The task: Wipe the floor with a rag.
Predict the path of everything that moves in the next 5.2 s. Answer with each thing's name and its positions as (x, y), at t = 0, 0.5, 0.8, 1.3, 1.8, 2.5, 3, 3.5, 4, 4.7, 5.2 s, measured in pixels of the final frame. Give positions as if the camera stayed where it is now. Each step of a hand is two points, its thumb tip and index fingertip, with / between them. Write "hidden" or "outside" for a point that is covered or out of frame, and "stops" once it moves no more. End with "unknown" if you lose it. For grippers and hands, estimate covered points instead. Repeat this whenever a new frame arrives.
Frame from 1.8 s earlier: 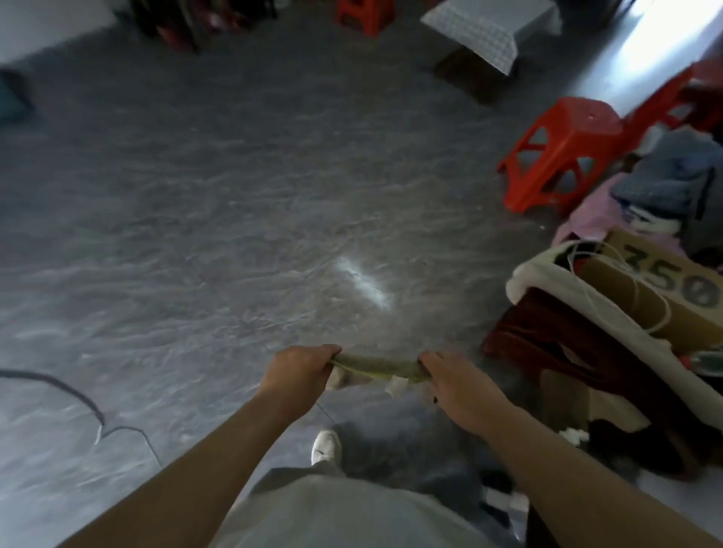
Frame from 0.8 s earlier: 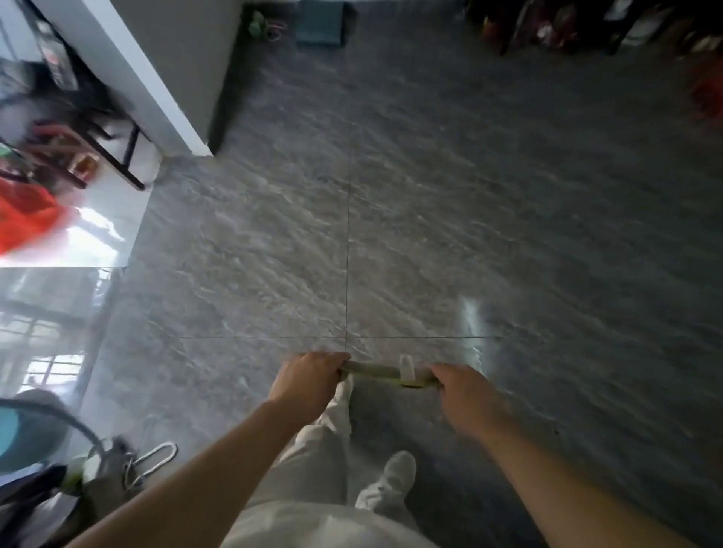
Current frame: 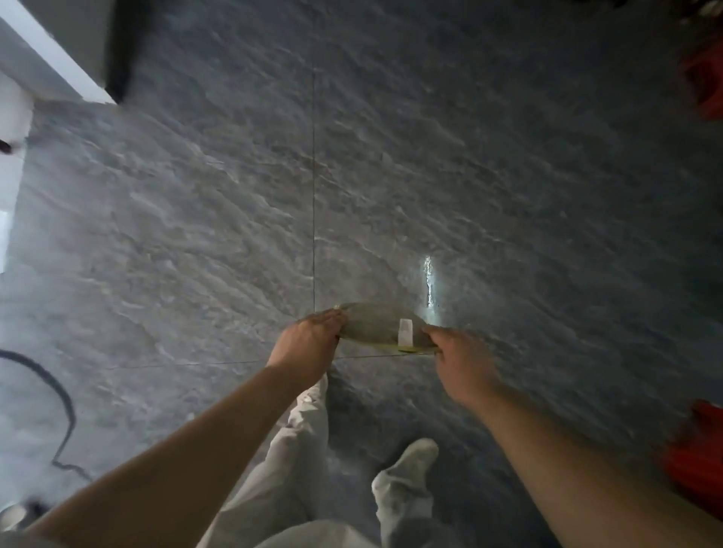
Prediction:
olive green rag with yellow trim: (384, 328) (378, 289) (364, 289) (358, 305) (357, 288) (357, 265) (383, 295) (395, 308) (399, 300) (378, 304) (362, 315)
left hand: (331, 334)/(346, 314) (345, 286)/(353, 274) (343, 309)/(349, 297) (355, 323)/(346, 301) (355, 303)/(343, 280) (352, 284)/(344, 258) (376, 313)/(373, 287) (384, 324)/(391, 295) (386, 315)/(395, 284) (373, 324)/(369, 289) (360, 337)/(352, 302)
right hand: (443, 346)/(423, 322) (412, 291)/(400, 282) (393, 312)/(383, 304) (367, 321)/(369, 299) (364, 304)/(367, 280) (361, 282)/(366, 257) (385, 311)/(395, 294) (389, 319)/(408, 301) (389, 314)/(411, 290) (374, 327)/(386, 295) (364, 335)/(371, 302)

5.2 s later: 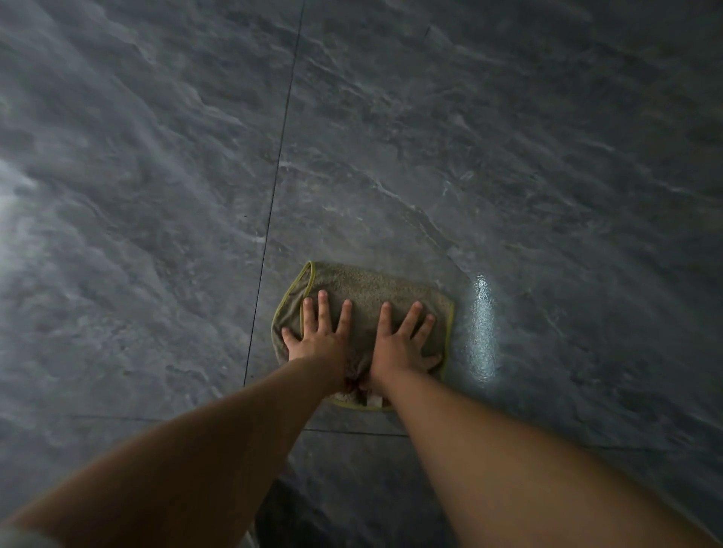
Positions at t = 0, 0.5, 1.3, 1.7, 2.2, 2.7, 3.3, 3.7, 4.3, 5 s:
olive green rag with yellow trim: (364, 330) (399, 304) (362, 282) (347, 215) (345, 178) (348, 178) (437, 196) (450, 157) (467, 87) (467, 79)
left hand: (355, 383)/(344, 299) (385, 352)/(380, 269) (348, 325)/(342, 249) (331, 259)/(329, 186) (336, 217)/(327, 154) (339, 221)/(333, 154) (410, 225)/(431, 166) (435, 189)/(435, 129) (464, 123)/(449, 66) (458, 116)/(449, 61)
right hand: (365, 381)/(388, 303) (393, 355)/(422, 271) (351, 328)/(385, 252) (337, 259)/(364, 188) (338, 220)/(360, 153) (340, 220)/(367, 153) (410, 233)/(466, 184) (438, 192)/(472, 135) (466, 116)/(479, 62) (466, 105)/(480, 54)

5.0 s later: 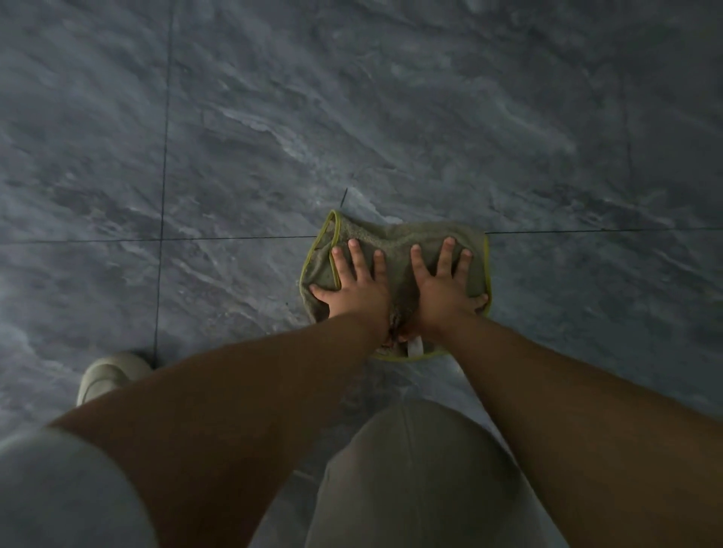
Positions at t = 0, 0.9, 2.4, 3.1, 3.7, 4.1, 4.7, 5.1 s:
olive green rag with yellow trim: (398, 285) (489, 372) (360, 283) (269, 277) (260, 172) (252, 92) (260, 64) (260, 60)
left hand: (389, 331)/(374, 250) (464, 422)/(478, 335) (350, 336)/(340, 249) (266, 324)/(238, 241) (252, 222)/(235, 133) (249, 146)/(236, 60) (258, 112)/(245, 31) (260, 109)/(247, 26)
right hand: (393, 342)/(414, 245) (471, 426)/(526, 348) (358, 340)/(387, 247) (271, 332)/(282, 234) (256, 222)/(277, 134) (248, 140)/(268, 54) (250, 105)/(270, 29) (252, 101)/(270, 24)

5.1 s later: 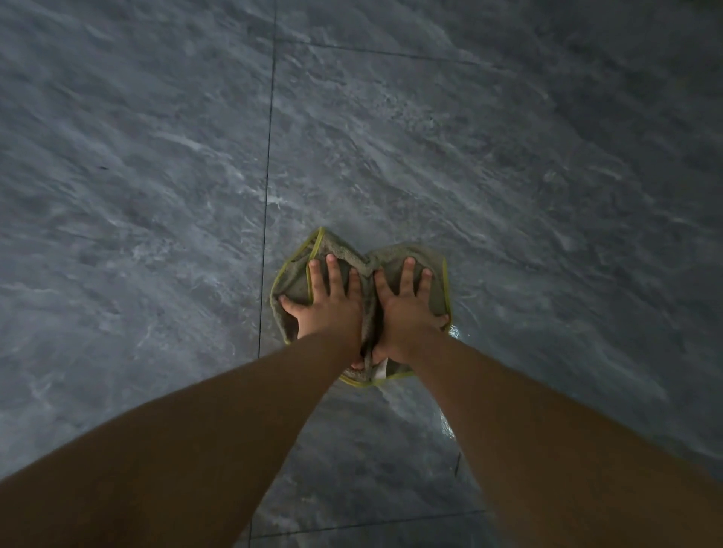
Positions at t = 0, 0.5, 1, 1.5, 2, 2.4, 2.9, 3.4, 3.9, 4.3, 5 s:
olive green rag with yellow trim: (366, 310) (366, 288) (375, 292) (474, 410) (544, 396) (480, 277) (441, 187) (425, 122) (418, 101) (420, 162) (399, 265)
left hand: (364, 363)/(350, 267) (363, 344)/(351, 250) (365, 348)/(353, 251) (429, 435)/(466, 360) (514, 415)/(532, 343) (467, 319)/(459, 238) (444, 235)/(420, 152) (427, 167)/(402, 83) (420, 148)/(393, 69) (423, 213)/(395, 131) (395, 322)/(374, 231)
right hand: (362, 366)/(376, 268) (365, 346)/(375, 250) (373, 349)/(399, 270) (440, 464)/(513, 405) (526, 442)/(578, 372) (480, 325)/(505, 245) (446, 233)/(458, 156) (428, 164)/(439, 90) (428, 144)/(436, 72) (427, 213)/(434, 135) (403, 326)/(418, 241)

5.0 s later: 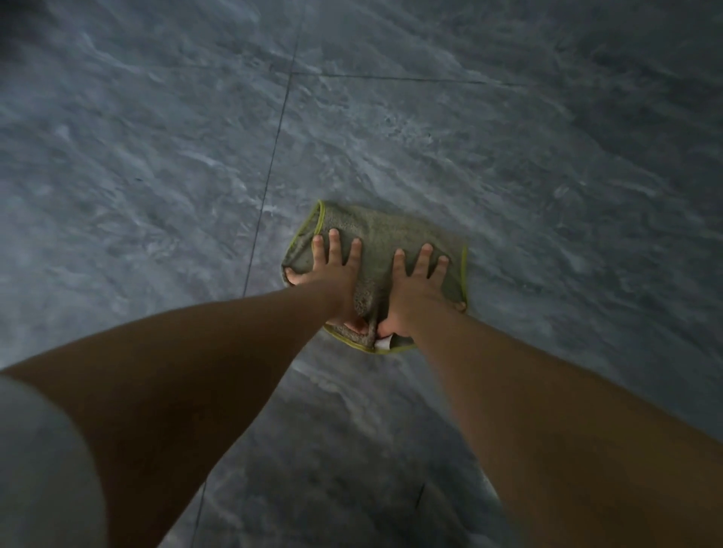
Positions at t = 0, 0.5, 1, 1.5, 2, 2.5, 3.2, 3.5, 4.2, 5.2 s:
olive green rag with yellow trim: (376, 273) (353, 371) (340, 481) outside outside outside outside outside outside outside
left hand: (368, 332)/(355, 239) (339, 443)/(324, 337) outside/(307, 448) outside outside outside outside outside outside outside
right hand: (374, 336)/(400, 251) (355, 453)/(378, 351) outside/(369, 458) outside outside outside outside outside outside outside

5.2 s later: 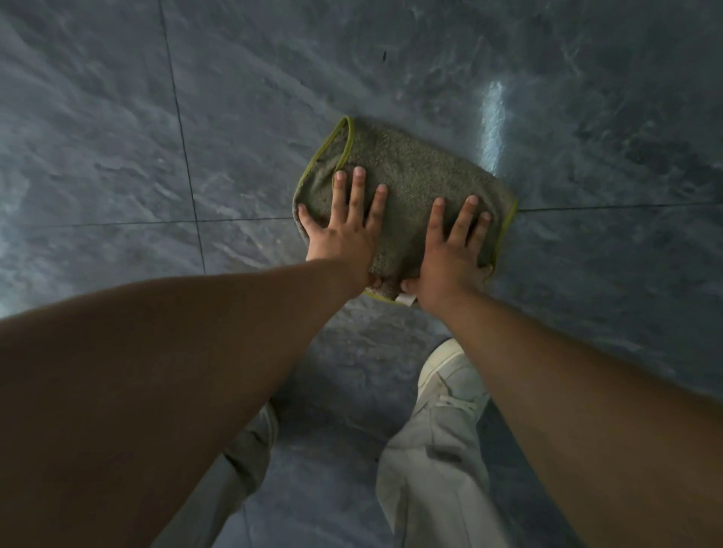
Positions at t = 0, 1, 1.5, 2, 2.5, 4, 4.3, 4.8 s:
olive green rag with yellow trim: (404, 210) (338, 335) (330, 366) (332, 366) (307, 387) hidden hidden hidden
left hand: (375, 280)/(375, 183) (340, 390)/(303, 330) (318, 399)/(297, 350) (292, 388)/(302, 355) (261, 418)/(279, 392) unknown
right hand: (400, 284)/(444, 198) (377, 371)/(367, 324) (364, 395)/(366, 342) (377, 393)/(371, 357) (378, 410)/(367, 385) unknown

